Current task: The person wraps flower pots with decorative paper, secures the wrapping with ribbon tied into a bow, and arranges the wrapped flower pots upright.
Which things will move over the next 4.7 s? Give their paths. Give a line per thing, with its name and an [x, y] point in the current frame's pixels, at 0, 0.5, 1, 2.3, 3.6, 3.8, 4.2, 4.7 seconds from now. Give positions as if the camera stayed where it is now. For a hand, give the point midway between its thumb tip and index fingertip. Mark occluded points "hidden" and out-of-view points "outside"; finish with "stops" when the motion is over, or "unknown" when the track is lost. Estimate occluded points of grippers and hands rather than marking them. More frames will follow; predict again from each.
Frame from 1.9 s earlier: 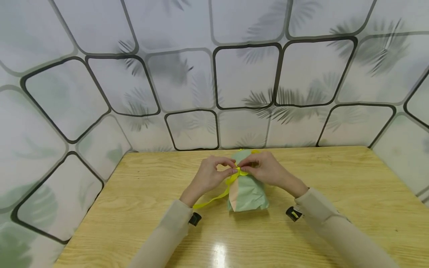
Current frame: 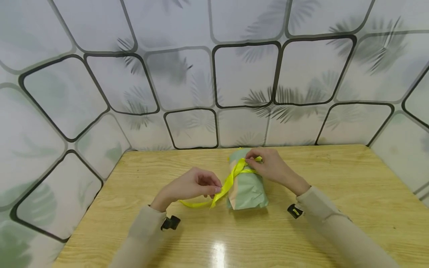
left hand: [220, 190] [236, 188] [234, 167] [231, 176] [233, 166] [229, 164] stops
right hand: [246, 160] [246, 161] [242, 161] [246, 163] [239, 166] [238, 171] [240, 173] [247, 170]

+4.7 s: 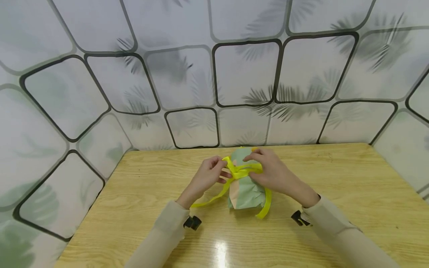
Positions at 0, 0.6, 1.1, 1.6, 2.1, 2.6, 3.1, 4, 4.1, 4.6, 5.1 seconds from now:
yellow satin ribbon: [237, 173] [238, 173] [238, 173] [239, 173] [239, 173] [239, 172] [244, 172] [245, 171] stops
left hand: [227, 165] [226, 166] [226, 166] [227, 166] [227, 167] [231, 167] [236, 169] [239, 167] [241, 167] stops
right hand: [248, 169] [265, 182] [284, 183] [297, 182] [309, 186] [305, 182] [256, 177] [266, 177] [265, 177] [256, 177] [250, 165]

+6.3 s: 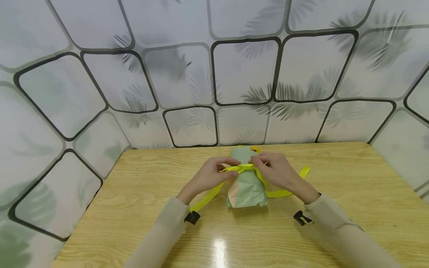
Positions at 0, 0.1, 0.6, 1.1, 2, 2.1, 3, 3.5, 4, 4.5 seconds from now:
left hand: [239, 169] [236, 169] [231, 167] [229, 168] [225, 170] [225, 171] [223, 162] [230, 149] stops
right hand: [250, 165] [251, 164] [249, 160] [255, 155] [272, 160] [274, 161] [274, 155] [268, 145] stops

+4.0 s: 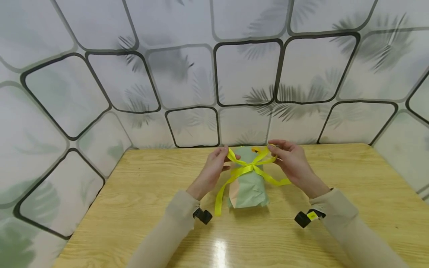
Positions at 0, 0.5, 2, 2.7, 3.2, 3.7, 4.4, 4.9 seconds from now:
flower pot wrapped in green paper: [247, 179] [247, 179] [247, 179] [247, 180] [246, 165] [246, 152] [244, 165] [241, 169]
yellow satin ribbon: [251, 167] [251, 167] [251, 168] [250, 169] [248, 166] [245, 173] [243, 184] [242, 188]
left hand: [231, 150] [234, 150] [231, 177] [238, 180] [237, 172] [233, 162] [233, 172] [234, 174]
right hand: [268, 144] [267, 146] [270, 168] [255, 177] [253, 166] [252, 159] [249, 169] [248, 172]

